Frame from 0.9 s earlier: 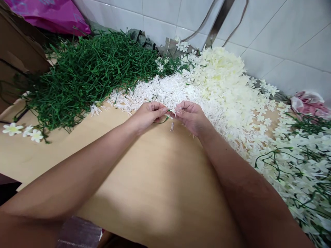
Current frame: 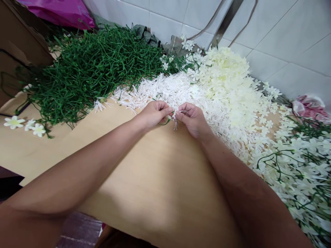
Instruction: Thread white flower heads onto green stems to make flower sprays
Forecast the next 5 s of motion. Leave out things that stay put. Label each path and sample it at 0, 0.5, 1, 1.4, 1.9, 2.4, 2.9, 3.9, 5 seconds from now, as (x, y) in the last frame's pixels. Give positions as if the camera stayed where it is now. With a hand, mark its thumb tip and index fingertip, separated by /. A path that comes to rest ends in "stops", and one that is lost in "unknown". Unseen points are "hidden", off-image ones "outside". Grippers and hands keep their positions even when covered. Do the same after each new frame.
green stem with white flower: (165, 121) (165, 124) (165, 124) (166, 123) (167, 123) (188, 97) hidden hidden hidden
white flower head: (176, 112) (175, 114) (177, 110) (178, 111) (176, 114) (208, 94) hidden hidden hidden
forked green stem: hidden hidden hidden hidden hidden hidden hidden (172, 85) (174, 129)
thin green stem: hidden hidden hidden hidden hidden hidden hidden (154, 90) (147, 93)
left hand: (175, 110)/(169, 114) (174, 113)/(171, 116) (175, 110)/(172, 114) (176, 108)/(174, 116) (175, 113)/(171, 118) (170, 96)/(171, 106) (173, 107)/(175, 115) (174, 107)/(175, 105) (177, 106)/(177, 110)
right hand: (173, 114)/(178, 113) (174, 114)/(180, 113) (177, 110)/(179, 111) (178, 111)/(182, 110) (174, 116)/(179, 114) (208, 92)/(213, 92) (286, 53)/(260, 80) (172, 70)/(178, 68) (183, 111)/(188, 108)

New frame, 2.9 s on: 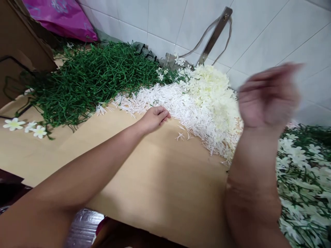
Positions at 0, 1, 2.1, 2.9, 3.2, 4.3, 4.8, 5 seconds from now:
forked green stem: hidden (168, 94) (170, 130) (174, 145) (171, 148) (164, 146) stops
thin green stem: hidden (153, 98) (146, 100) stops
white flower head: hidden hidden hidden hidden (224, 107) (184, 112) (171, 114) (171, 114)
left hand: (169, 112)/(170, 119) (170, 112)/(170, 111) (172, 111)/(172, 114) (180, 131)/(178, 134) (180, 135)/(177, 139) (177, 118)/(176, 114) (169, 115)/(167, 116) (168, 115)/(166, 115)
right hand: (244, 77)/(230, 94) (168, 82)/(172, 80) (177, 115)/(181, 113) (206, 110)/(206, 112) (222, 106)/(224, 105) (184, 113)/(186, 112) (175, 121)/(173, 121) (178, 124)/(175, 125)

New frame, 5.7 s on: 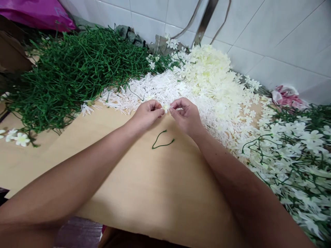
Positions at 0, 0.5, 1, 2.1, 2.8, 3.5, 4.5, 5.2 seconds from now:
forked green stem: (158, 143) (158, 143) (158, 143) (158, 143) (158, 143) (158, 128) (159, 126) (159, 125)
white flower head: (167, 108) (167, 108) (169, 109) (165, 110) (171, 112) (171, 114) stops
left hand: (165, 112)/(161, 112) (167, 114)/(163, 114) (166, 113)/(165, 108) (164, 109)/(161, 103) (170, 118)/(164, 119) (168, 119)/(164, 117) (166, 114)/(164, 115) (167, 114)/(165, 115)
right hand: (169, 109)/(172, 110) (168, 110)/(170, 111) (168, 110)/(173, 111) (164, 113)/(168, 114) (170, 109)/(176, 111) (171, 115)/(173, 116) (168, 115)/(173, 115) (168, 116)/(173, 115)

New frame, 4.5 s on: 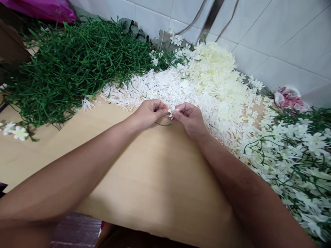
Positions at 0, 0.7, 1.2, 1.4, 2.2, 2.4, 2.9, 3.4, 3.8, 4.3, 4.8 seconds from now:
forked green stem: (161, 123) (162, 123) (162, 123) (163, 124) (165, 124) (165, 124) (165, 124) (165, 126) (170, 125) (176, 167) (176, 167)
white flower head: (171, 112) (172, 113) (171, 115) (170, 115) (173, 114) (174, 115) (174, 115) (172, 120) (174, 119) (181, 146) (181, 146)
left hand: (169, 112)/(167, 113) (170, 112)/(168, 112) (169, 115)/(168, 114) (169, 115)/(168, 114) (171, 112)/(168, 121) (173, 113)/(168, 121) (174, 113)/(169, 121) (175, 118)/(169, 124) (177, 120)/(170, 128) (150, 98)/(151, 98) (147, 95)/(148, 96)
right hand: (172, 113)/(177, 113) (171, 114)/(176, 113) (167, 117)/(174, 116) (167, 116)/(174, 115) (174, 116)/(176, 114) (173, 117)/(177, 115) (173, 117)/(176, 115) (168, 125)/(175, 120) (171, 125)/(176, 119) (195, 133)/(193, 128) (188, 117)/(191, 115)

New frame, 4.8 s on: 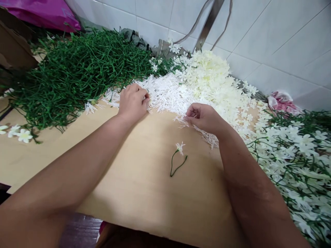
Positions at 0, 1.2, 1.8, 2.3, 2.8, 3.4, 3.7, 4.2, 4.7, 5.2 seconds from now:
forked green stem: (175, 167) (175, 167) (175, 167) (175, 167) (175, 167) (179, 159) (169, 126) (164, 120) (163, 118) (166, 124)
white flower head: (180, 147) (180, 147) (180, 147) (180, 147) (180, 147) hidden hidden hidden (172, 120) (174, 128)
white flower head: (183, 119) (169, 111) (172, 109) (172, 111) (172, 111) (196, 98) (193, 100) (183, 109) (179, 112) (177, 115)
left hand: (147, 99)/(148, 100) (168, 115)/(171, 110) (167, 112)/(175, 105) (170, 111)/(171, 109) (172, 110)/(170, 111) (177, 145)/(175, 145) (168, 120)/(168, 118) (161, 122)/(158, 121) (165, 111)/(164, 114) (174, 118)/(172, 123)
right hand: (186, 120)/(189, 119) (173, 114)/(173, 115) (174, 113)/(175, 114) (171, 112)/(175, 113) (171, 111)/(175, 112) (196, 97)/(198, 100) (189, 101)/(194, 103) (182, 111)/(185, 111) (180, 113)/(183, 114) (178, 117)/(180, 118)

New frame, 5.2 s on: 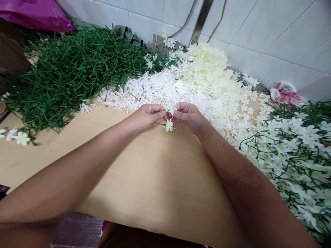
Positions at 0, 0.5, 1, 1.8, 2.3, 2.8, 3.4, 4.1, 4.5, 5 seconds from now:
white flower head: (172, 111) (169, 114) (167, 117) (168, 113) (171, 114) (170, 113) (170, 113) (170, 116) (170, 116) (170, 111)
left hand: (169, 114)/(167, 120) (168, 114)/(162, 121) (165, 115)/(161, 122) (168, 112)/(163, 119) (171, 112)/(165, 121) (167, 112)/(163, 121) (165, 112)/(162, 120) (168, 113)/(163, 121) (167, 115)/(164, 123) (172, 107)/(165, 119)
right hand: (172, 113)/(176, 114) (165, 121)/(171, 116) (163, 122)/(171, 120) (166, 119)/(170, 116) (168, 121)/(172, 117) (168, 121)/(174, 118) (166, 119)/(174, 117) (167, 122)/(172, 117) (166, 123)/(172, 119) (167, 117)/(172, 114)

